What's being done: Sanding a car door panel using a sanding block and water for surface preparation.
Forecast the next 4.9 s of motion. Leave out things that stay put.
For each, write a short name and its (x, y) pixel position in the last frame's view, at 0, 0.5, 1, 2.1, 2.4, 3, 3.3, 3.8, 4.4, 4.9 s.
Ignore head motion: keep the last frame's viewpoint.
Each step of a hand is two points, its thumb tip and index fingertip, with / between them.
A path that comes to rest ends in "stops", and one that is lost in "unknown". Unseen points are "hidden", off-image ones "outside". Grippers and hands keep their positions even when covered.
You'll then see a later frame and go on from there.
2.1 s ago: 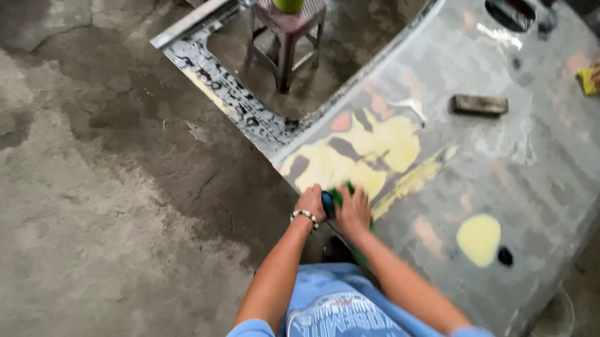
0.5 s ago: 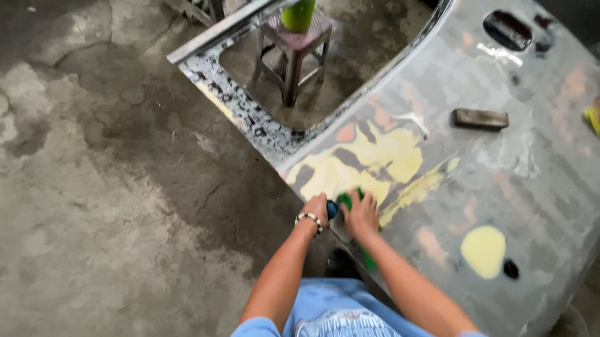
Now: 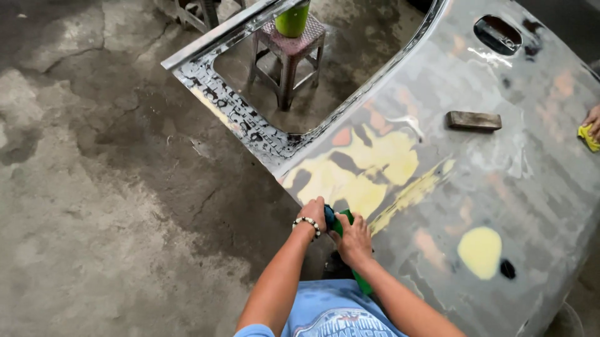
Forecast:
green sanding block: (354, 249) (354, 233) (356, 214) (359, 244) (358, 240) (360, 237) (361, 260) (361, 257) (355, 218) (368, 249)
right hand: (333, 231)/(338, 211) (335, 214)/(341, 199) (338, 197)/(346, 184) (341, 221)/(350, 207) (343, 225)/(349, 208) (340, 223)/(348, 206) (340, 248)/(344, 228) (341, 242)/(345, 222) (336, 205)/(340, 189) (347, 241)/(350, 221)

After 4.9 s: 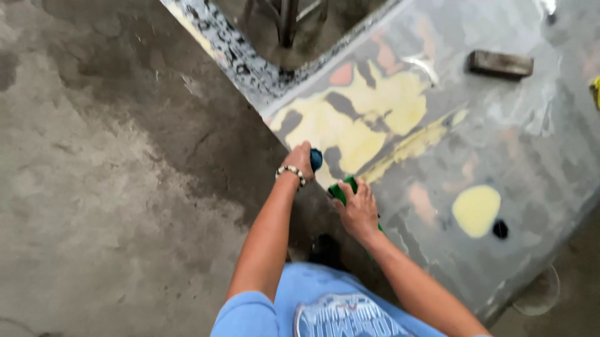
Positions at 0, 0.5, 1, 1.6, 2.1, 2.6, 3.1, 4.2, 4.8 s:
green sanding block: (357, 208) (355, 203) (355, 198) (358, 184) (353, 167) (346, 171) (349, 182) stops
right hand: (336, 198)/(341, 177) (333, 192)/(337, 171) (333, 185)/(336, 164) (334, 170)/(337, 154) (330, 154)/(335, 137) (325, 159)/(328, 143) (330, 168)/(334, 150) (329, 174)/(331, 154) (329, 169)/(335, 151)

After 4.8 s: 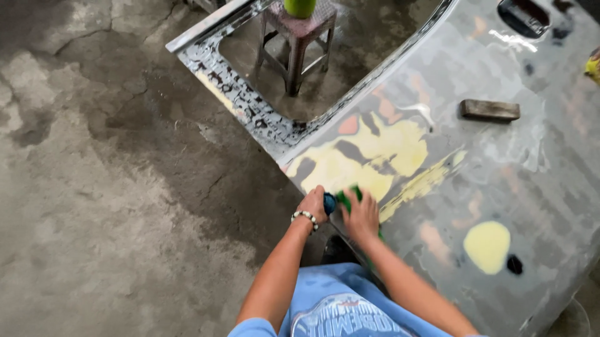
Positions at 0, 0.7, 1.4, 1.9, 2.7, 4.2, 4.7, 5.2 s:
green sanding block: (362, 221) (364, 217) (361, 241) (365, 239) (387, 245) (394, 243) (444, 256) (436, 260)
blue wet rag: (328, 203) (329, 206) (328, 207) (330, 207) (347, 222) (343, 214) (373, 232) (420, 222)
left hand: (327, 219)/(322, 197) (326, 216)/(323, 197) (328, 218)/(321, 198) (328, 216)/(323, 198) (343, 227)/(337, 210) (352, 227)/(334, 207) (395, 237)/(366, 228) (378, 219)/(375, 219)
right hand: (342, 207)/(347, 190) (345, 202)/(347, 186) (339, 230)/(341, 210) (340, 223)/(340, 206) (361, 234)/(362, 216) (365, 233)/(365, 215) (400, 241)/(408, 223) (424, 212)/(420, 201)

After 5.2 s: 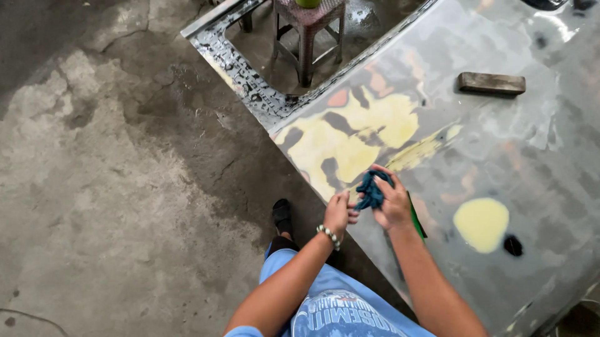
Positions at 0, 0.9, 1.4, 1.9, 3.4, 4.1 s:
blue wet rag: (372, 189) (355, 159) (350, 155) (347, 155) (302, 177) (331, 134)
left hand: (347, 194)/(348, 196) (353, 185)/(353, 190) (364, 176)/(357, 176) (329, 132)/(352, 149) (294, 182)/(279, 169) (279, 184)/(286, 190)
right hand: (376, 179)/(373, 168) (350, 145)/(345, 158) (354, 133)/(346, 146) (369, 135)/(364, 135) (301, 188)/(310, 167) (322, 143)/(330, 125)

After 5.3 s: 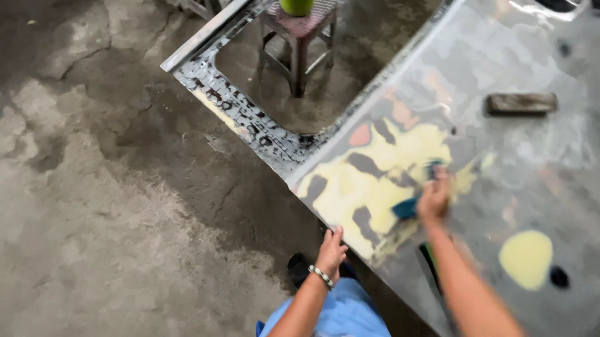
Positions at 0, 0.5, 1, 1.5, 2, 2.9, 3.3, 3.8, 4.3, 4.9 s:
green sanding block: (435, 273) (435, 273) (435, 273) (435, 273) (435, 273) (435, 273) (430, 265) (454, 321) (451, 323) (448, 311)
blue wet rag: (418, 195) (326, 176) (340, 169) (288, 180) (348, 264) (406, 288) (412, 302) (423, 304) (452, 295) (445, 282)
left hand: (340, 228)/(333, 229) (309, 203)/(320, 202) (292, 211)/(304, 215) (296, 217)/(312, 218) (328, 245)/(334, 248) (397, 297)/(386, 282) (425, 315)/(407, 296) (427, 315)/(418, 288) (444, 308)/(457, 285) (443, 293)/(446, 273)
right hand: (429, 182)/(440, 167) (323, 185)/(323, 166) (335, 152)/(332, 140) (288, 195)/(282, 180) (357, 282)/(345, 265) (400, 306)/(406, 280) (436, 296)/(457, 270) outside/(490, 321) (477, 321)/(501, 310) (477, 303)/(505, 307)

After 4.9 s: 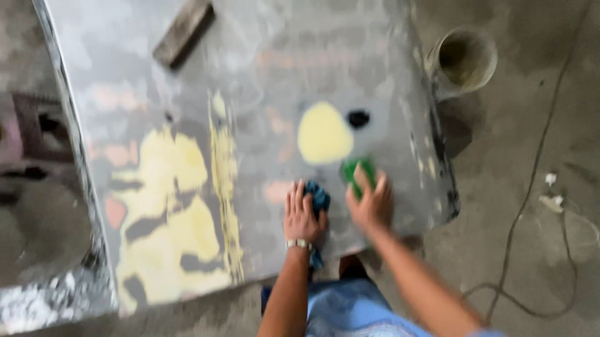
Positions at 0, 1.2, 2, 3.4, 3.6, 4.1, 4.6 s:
green sanding block: (367, 192) (346, 194) (347, 183) (340, 194) (352, 209) (370, 197) (388, 165)
blue wet rag: (315, 201) (304, 211) (303, 208) (297, 203) (304, 201) (330, 166) (337, 162)
left hand: (321, 211)/(310, 194) (307, 218)/(298, 203) (305, 216)/(297, 201) (300, 213)/(291, 189) (304, 213)/(295, 188) (338, 178)/(323, 157) (344, 174)/(329, 152)
right hand: (350, 189)/(368, 172) (322, 190)/(330, 167) (325, 180)/(334, 157) (322, 192)/(332, 167) (335, 204)/(343, 179) (357, 184)/(364, 161) (378, 150)/(384, 124)

